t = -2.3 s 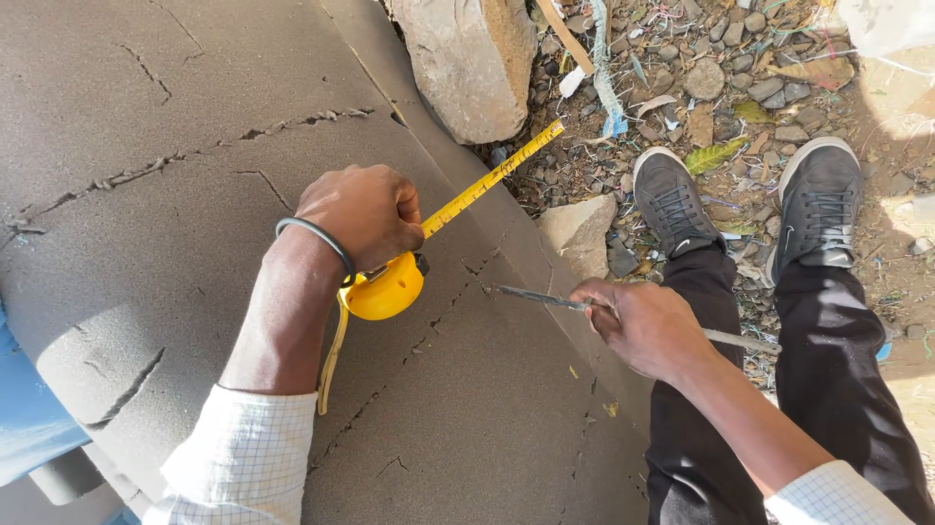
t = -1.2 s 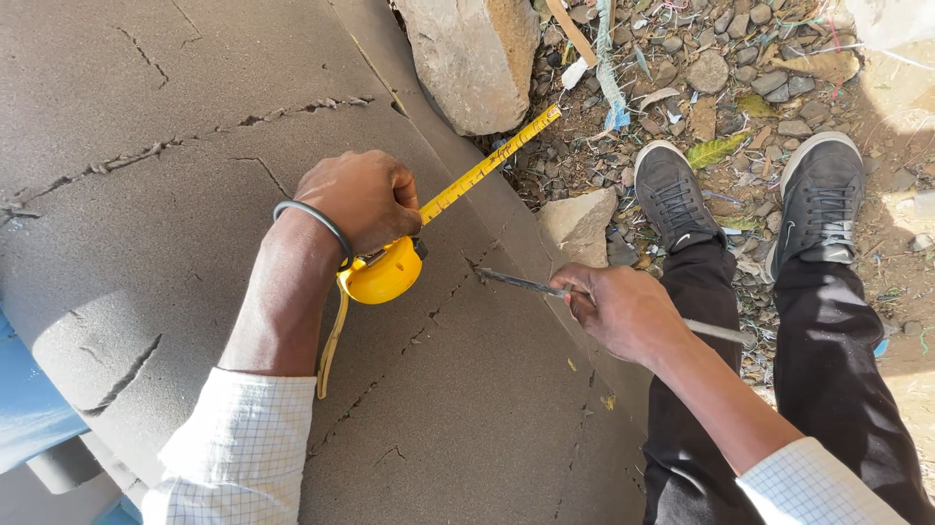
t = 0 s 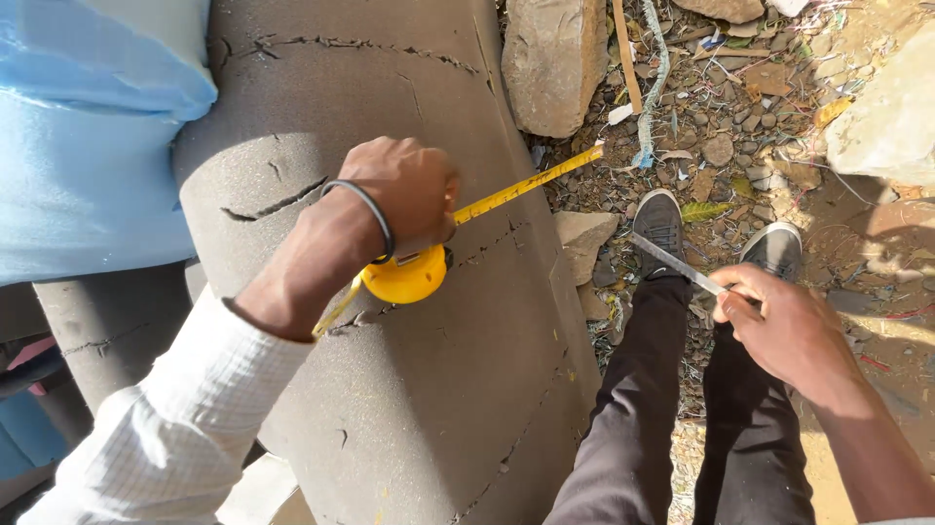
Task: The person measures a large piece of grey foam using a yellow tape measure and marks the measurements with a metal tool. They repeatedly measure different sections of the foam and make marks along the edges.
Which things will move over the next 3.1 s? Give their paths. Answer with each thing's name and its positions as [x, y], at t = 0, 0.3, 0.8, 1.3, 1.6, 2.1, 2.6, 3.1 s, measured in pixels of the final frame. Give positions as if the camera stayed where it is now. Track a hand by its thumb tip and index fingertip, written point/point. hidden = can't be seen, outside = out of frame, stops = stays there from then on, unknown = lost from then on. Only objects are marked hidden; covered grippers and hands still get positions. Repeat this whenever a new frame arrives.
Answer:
yellow tape measure: [406, 271] [364, 351] [381, 348] [388, 345] [391, 346] [376, 467] outside outside
thin metal blade: [719, 289] [703, 285] [740, 321] [758, 309] [756, 315] [826, 311] [771, 311] [692, 399]
left hand: [445, 223]/[442, 208] [403, 297]/[391, 276] [410, 298]/[404, 277] [402, 289]/[405, 278] [412, 276]/[411, 279] [381, 394]/[381, 399] [417, 500]/[406, 508] [408, 505]/[407, 503]
right hand: [725, 302]/[710, 280] [708, 289]/[689, 276] [747, 330]/[729, 318] [757, 315]/[737, 304] [763, 327]/[740, 316] [816, 316]/[787, 298] [791, 324]/[756, 298] [706, 416]/[688, 398]

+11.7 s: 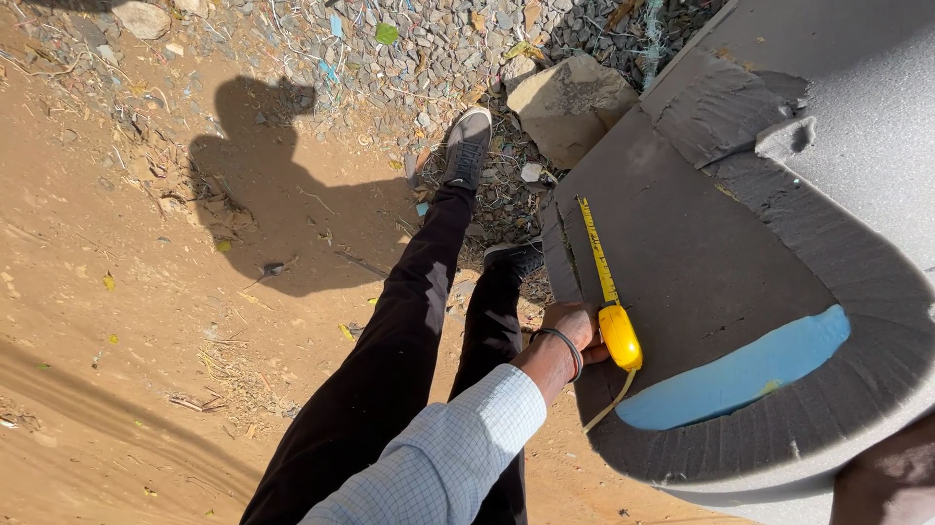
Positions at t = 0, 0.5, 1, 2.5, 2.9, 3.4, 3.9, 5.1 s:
yellow tape measure: [619, 337] [622, 336] [570, 342] outside outside outside outside [645, 398]
thin metal blade: hidden hidden outside outside [585, 485] [665, 361] [612, 346] [542, 259]
left hand: [604, 308]/[604, 314] [600, 294]/[604, 301] [573, 302]/[578, 305] outside outside/[666, 518] outside [782, 517]/[790, 520] [643, 384]/[653, 382]

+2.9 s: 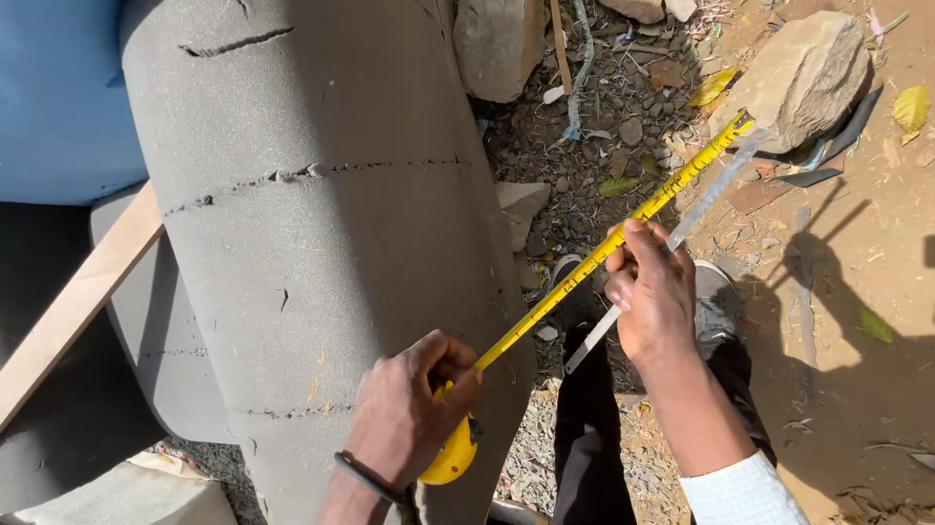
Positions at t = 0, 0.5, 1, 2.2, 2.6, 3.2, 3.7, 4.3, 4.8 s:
yellow tape measure: [449, 449] [309, 324] [326, 319] [465, 378] [468, 328] [474, 317] stops
thin metal blade: [665, 248] [499, 200] [548, 239] [583, 293] [543, 267] [555, 280] [538, 271] [542, 274] [548, 271]
left hand: [474, 375]/[467, 369] [324, 259]/[315, 267] [349, 257]/[339, 266] [482, 334]/[470, 333] [485, 289]/[478, 288] [493, 280]/[485, 279] [495, 282]/[490, 282] stops
right hand: [632, 223]/[633, 242] [513, 206]/[503, 209] [554, 249]/[549, 245] [586, 290]/[579, 287] [533, 272]/[510, 275] [531, 283]/[508, 283] [518, 285]/[503, 289] [517, 292]/[494, 299] [526, 283]/[506, 286]

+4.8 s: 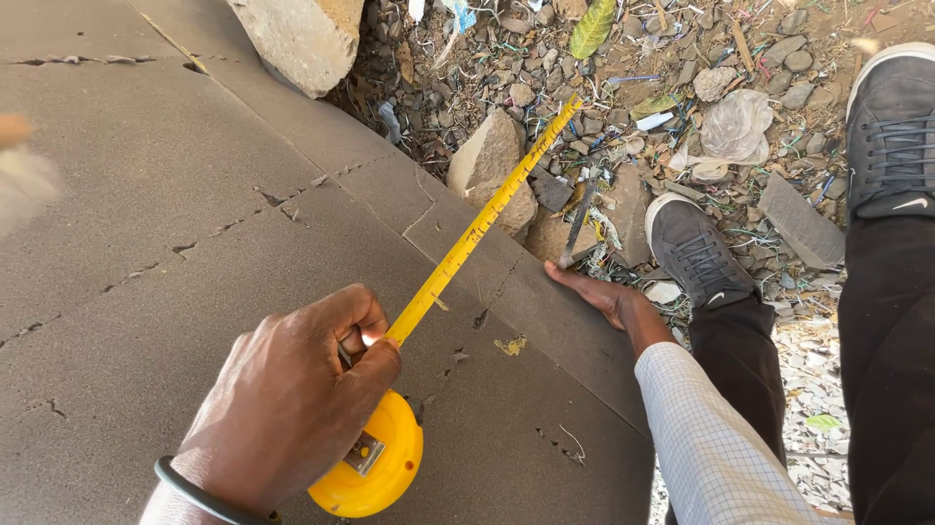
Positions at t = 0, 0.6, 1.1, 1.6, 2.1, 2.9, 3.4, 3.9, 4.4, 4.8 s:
yellow tape measure: [367, 455] [371, 460] [374, 460] [371, 488] [440, 448] outside outside outside outside outside
thin metal blade: [579, 219] [575, 210] [581, 212] [572, 220] [576, 204] [601, 216] [523, 251] [533, 255] [675, 248] [739, 343]
left hand: [377, 353]/[369, 357] [380, 355]/[370, 360] [383, 358]/[373, 368] [372, 394]/[357, 408] [404, 516]/[389, 512] [424, 495]/[407, 484] [426, 491]/[408, 480] [436, 494]/[414, 479] [419, 503]/[417, 476] [420, 493]/[418, 477]
right hand: [549, 263]/[546, 273] [534, 251]/[527, 266] [540, 249]/[528, 266] [533, 275]/[524, 297] [549, 246]/[543, 245] [593, 233]/[571, 214] [549, 289]/[541, 276] [551, 283]/[543, 272] [719, 268]/[689, 246] [690, 360]/[648, 331]

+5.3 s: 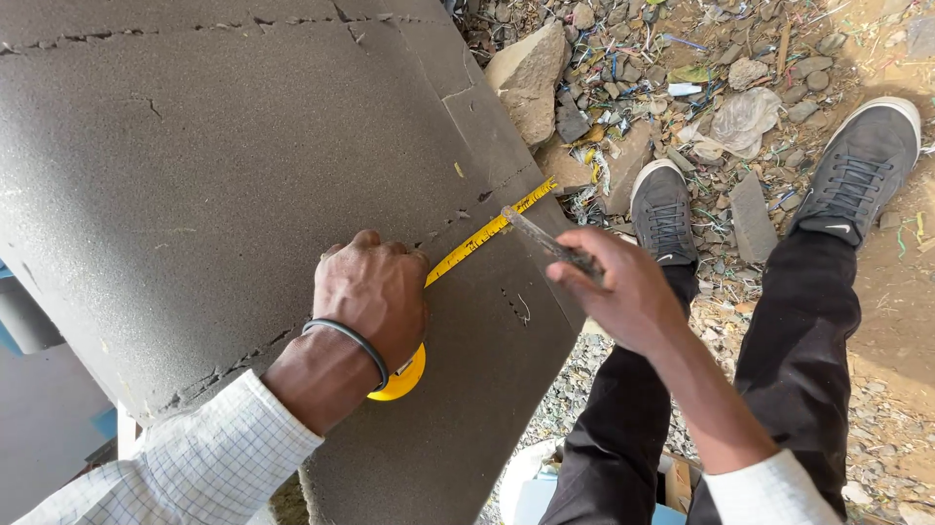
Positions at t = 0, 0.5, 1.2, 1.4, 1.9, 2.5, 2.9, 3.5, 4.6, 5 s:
yellow tape measure: [399, 372] [398, 375] [373, 391] [375, 392] [373, 395] [345, 420] [349, 420] [358, 417] stops
thin metal blade: [577, 260] [451, 236] [452, 230] [457, 227] [464, 233] [463, 232] [469, 230] [496, 222] [552, 379] [552, 379]
left hand: [414, 290]/[408, 286] [408, 297]/[406, 286] [380, 313]/[394, 292] [379, 315]/[394, 296] [376, 313]/[392, 286] [351, 337]/[377, 297] [354, 333]/[380, 304] [362, 328]/[379, 307] stops
right hand: [556, 271]/[554, 246] [439, 264]/[434, 257] [440, 260]/[434, 255] [440, 261]/[436, 253] [439, 262]/[440, 248] [443, 264]/[443, 256] [444, 264]/[446, 255] [511, 249]/[498, 216] [466, 337]/[447, 309] [467, 340]/[447, 311]

